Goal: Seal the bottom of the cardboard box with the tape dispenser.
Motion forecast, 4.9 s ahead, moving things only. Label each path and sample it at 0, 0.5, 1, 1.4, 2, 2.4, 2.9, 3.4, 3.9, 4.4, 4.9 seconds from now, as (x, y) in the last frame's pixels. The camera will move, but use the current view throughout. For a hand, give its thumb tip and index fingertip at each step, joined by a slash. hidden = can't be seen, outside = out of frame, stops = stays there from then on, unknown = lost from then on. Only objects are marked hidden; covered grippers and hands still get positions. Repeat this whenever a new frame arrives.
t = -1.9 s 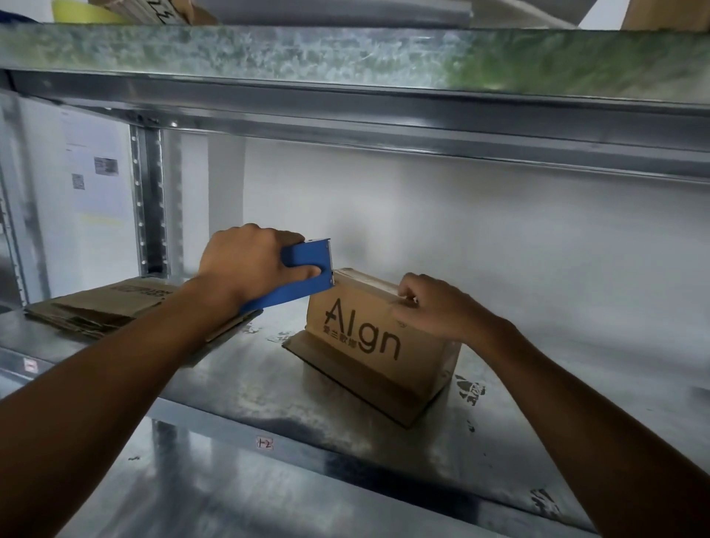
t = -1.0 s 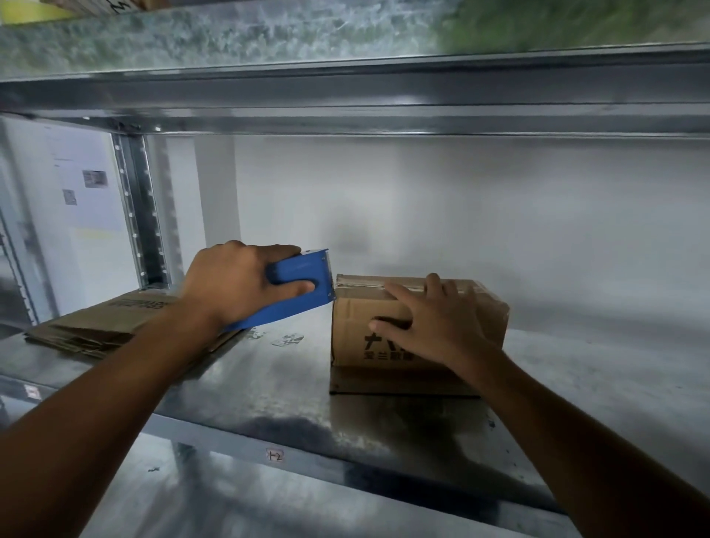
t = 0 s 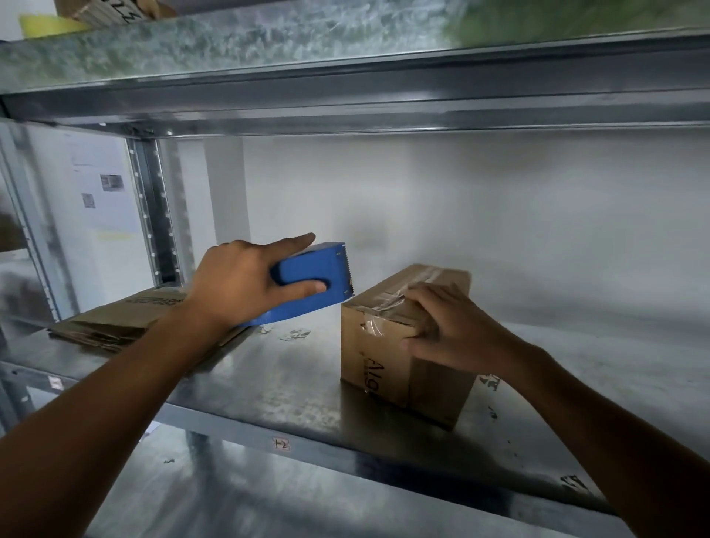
blue tape dispenser: (297, 285) (390, 278) (393, 279) (395, 279) (397, 261) (399, 255) (381, 266) (317, 282) (327, 304) (344, 310) (348, 309)
Algn cardboard box: (406, 342) (447, 334) (440, 336) stops
left hand: (321, 286)/(311, 234) (406, 282)/(410, 237) (404, 284)/(413, 240) (403, 286)/(411, 241) (404, 269)/(409, 216) (407, 262)/(415, 206) (390, 271)/(399, 216) (333, 284)/(353, 244) (347, 301)/(363, 276) (364, 305)/(380, 286) (368, 304)/(384, 285)
right hand: (403, 345)/(403, 302) (462, 326)/(441, 290) (440, 279)/(426, 263) (446, 275)/(431, 274) (446, 263)/(436, 244) (448, 258)/(444, 245) (446, 272)/(445, 263) (484, 294)/(481, 302) (483, 312)/(481, 316) (482, 322)/(485, 330) (480, 323)/(477, 319)

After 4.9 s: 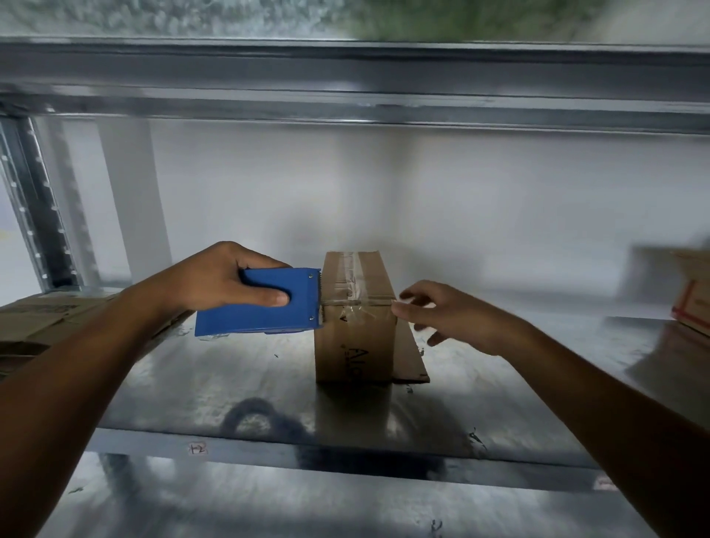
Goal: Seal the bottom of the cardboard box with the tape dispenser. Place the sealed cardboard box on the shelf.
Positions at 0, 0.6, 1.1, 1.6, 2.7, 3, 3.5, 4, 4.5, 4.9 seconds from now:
blue tape dispenser: (262, 302) (270, 302) (252, 297) (236, 302) (233, 300) (211, 325) (212, 339) (191, 353) stops
Algn cardboard box: (357, 319) (365, 318) (363, 319) (363, 318) (371, 325) (376, 326) (381, 322) (390, 312) (381, 316) (377, 322)
left hand: (282, 295)/(300, 275) (293, 297)/(311, 277) (273, 294)/(293, 265) (273, 300)/(288, 270) (257, 289)/(229, 279) (214, 306)/(191, 308) (229, 322)/(195, 318) (348, 278)/(344, 264) (317, 288)/(348, 297) (329, 302)/(352, 312)
right hand: (392, 306)/(393, 303) (356, 305)/(343, 282) (354, 309)/(346, 291) (351, 302)/(335, 287) (330, 299)/(340, 293) (349, 300)/(341, 279) (374, 294)/(368, 274) (385, 295)/(390, 264) (403, 290)/(406, 269) (409, 288)/(387, 293)

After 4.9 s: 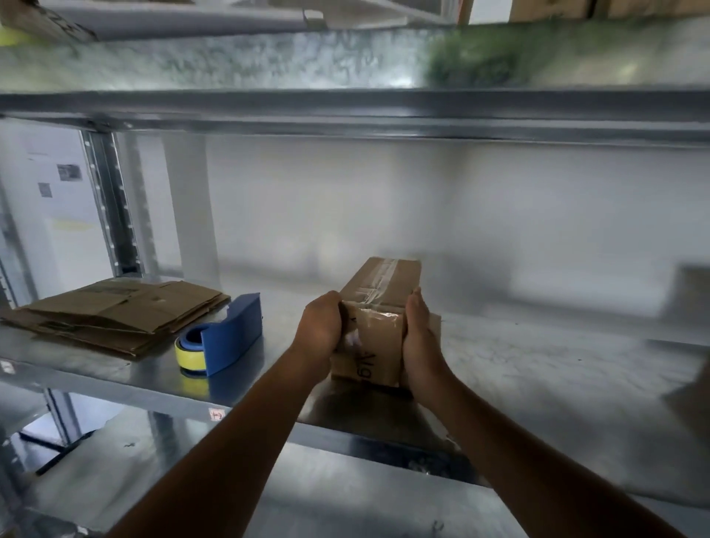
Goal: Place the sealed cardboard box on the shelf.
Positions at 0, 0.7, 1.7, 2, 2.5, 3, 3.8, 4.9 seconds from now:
Algn cardboard box: (377, 322) (372, 316) (421, 319) (416, 314) (405, 333) (416, 336) (410, 331) (406, 324)
left hand: (337, 301)/(357, 311) (333, 286)/(338, 285) (425, 301)/(408, 269) (399, 265)/(388, 221) (360, 298)/(378, 292) (376, 264)/(380, 315) (423, 333)/(407, 281) (414, 332)/(393, 279)
right hand: (410, 293)/(393, 297) (440, 336)/(441, 316) (413, 306)/(407, 309) (417, 294)/(409, 290) (449, 290)/(414, 285) (454, 313)/(433, 287) (431, 281)/(424, 292) (437, 259)/(442, 246)

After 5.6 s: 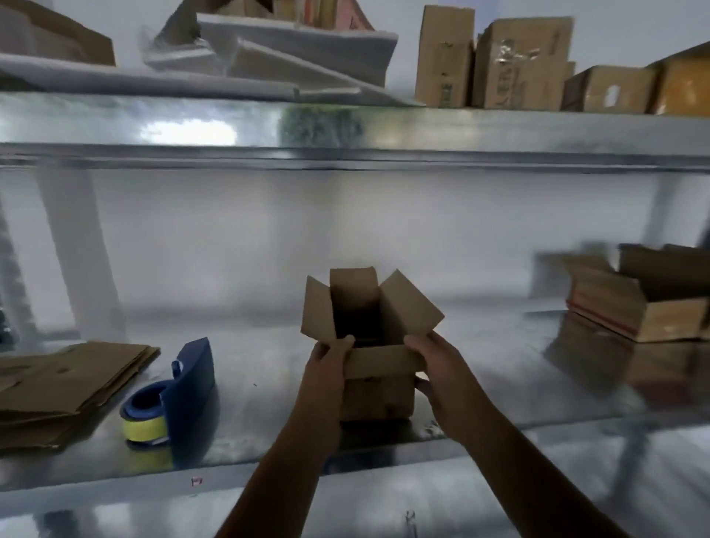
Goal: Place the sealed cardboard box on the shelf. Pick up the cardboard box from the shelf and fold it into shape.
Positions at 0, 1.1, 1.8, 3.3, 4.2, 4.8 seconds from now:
Algn cardboard box: (369, 349) (576, 336) (540, 307) (542, 286) stops
left hand: (351, 337)/(350, 333) (656, 327)/(666, 330) (583, 289)/(578, 295) (565, 298)/(544, 284) (60, 537)/outside outside
right hand: (404, 337)/(395, 330) outside (668, 298)/(652, 288) (599, 297)/(566, 279) (117, 512)/(123, 456) (16, 421)/(55, 393)

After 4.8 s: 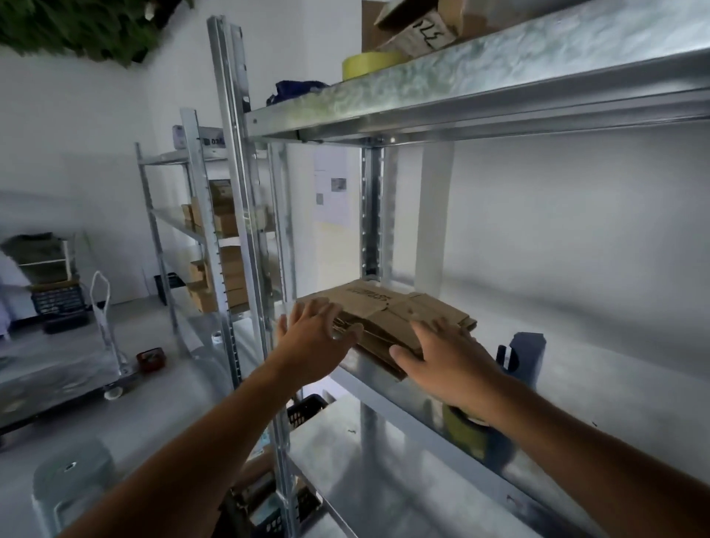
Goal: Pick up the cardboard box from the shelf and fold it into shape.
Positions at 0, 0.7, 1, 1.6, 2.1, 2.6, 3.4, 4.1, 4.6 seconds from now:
Coolman Note cardboard box: (383, 311) (382, 304) (382, 304) (377, 272) (523, 244) outside outside outside outside
left hand: (360, 325)/(344, 303) (360, 288)/(365, 280) (359, 289)/(362, 279) (347, 245)/(365, 240) (465, 204)/(491, 207) outside outside/(700, 289) (697, 328)/outside outside/(708, 312)
right hand: (392, 343)/(410, 330) (396, 313)/(422, 304) (399, 306)/(425, 304) (372, 253)/(431, 245) (579, 262)/(627, 203) outside outside outside outside

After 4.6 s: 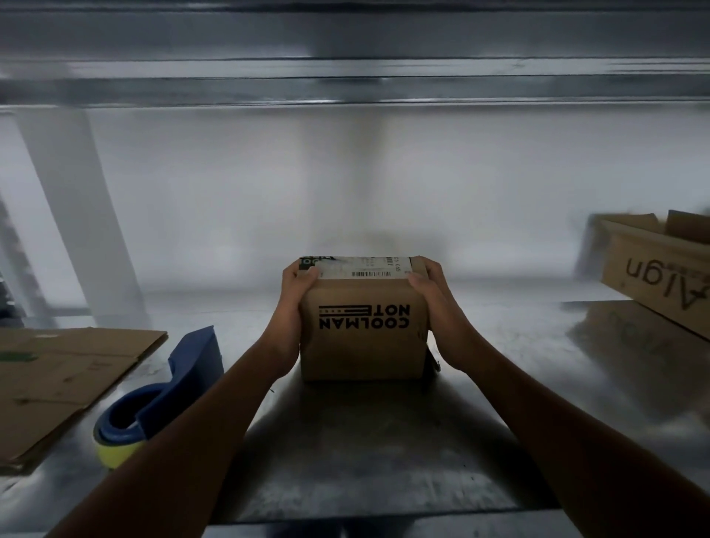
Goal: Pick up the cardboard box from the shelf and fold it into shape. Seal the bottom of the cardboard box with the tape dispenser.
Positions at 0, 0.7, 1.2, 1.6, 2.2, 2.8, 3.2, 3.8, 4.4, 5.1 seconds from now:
blue tape dispenser: (159, 399) (159, 399) (159, 399) (159, 399) (178, 399) (109, 431) (94, 431) (312, 288) (315, 280) (330, 280)
Coolman Note cardboard box: (363, 318) (381, 326) (362, 342) (360, 338) (329, 350) (332, 352) stops
left hand: (315, 267)/(318, 262) (326, 300)/(328, 278) (318, 313)/(329, 299) (318, 324)/(315, 299) (224, 386)/(195, 326) (168, 417)/(155, 340) (156, 404)/(142, 332) (316, 306)/(335, 247) (321, 318)/(338, 257) (322, 320)/(339, 259)
right hand: (411, 274)/(404, 263) (430, 302)/(421, 285) (403, 316)/(396, 307) (394, 310)/(380, 307) (370, 319)/(357, 315) (372, 319)/(357, 314) (369, 320)/(354, 314) (369, 315)/(355, 309) (370, 281)/(354, 271) (368, 292)/(358, 286)

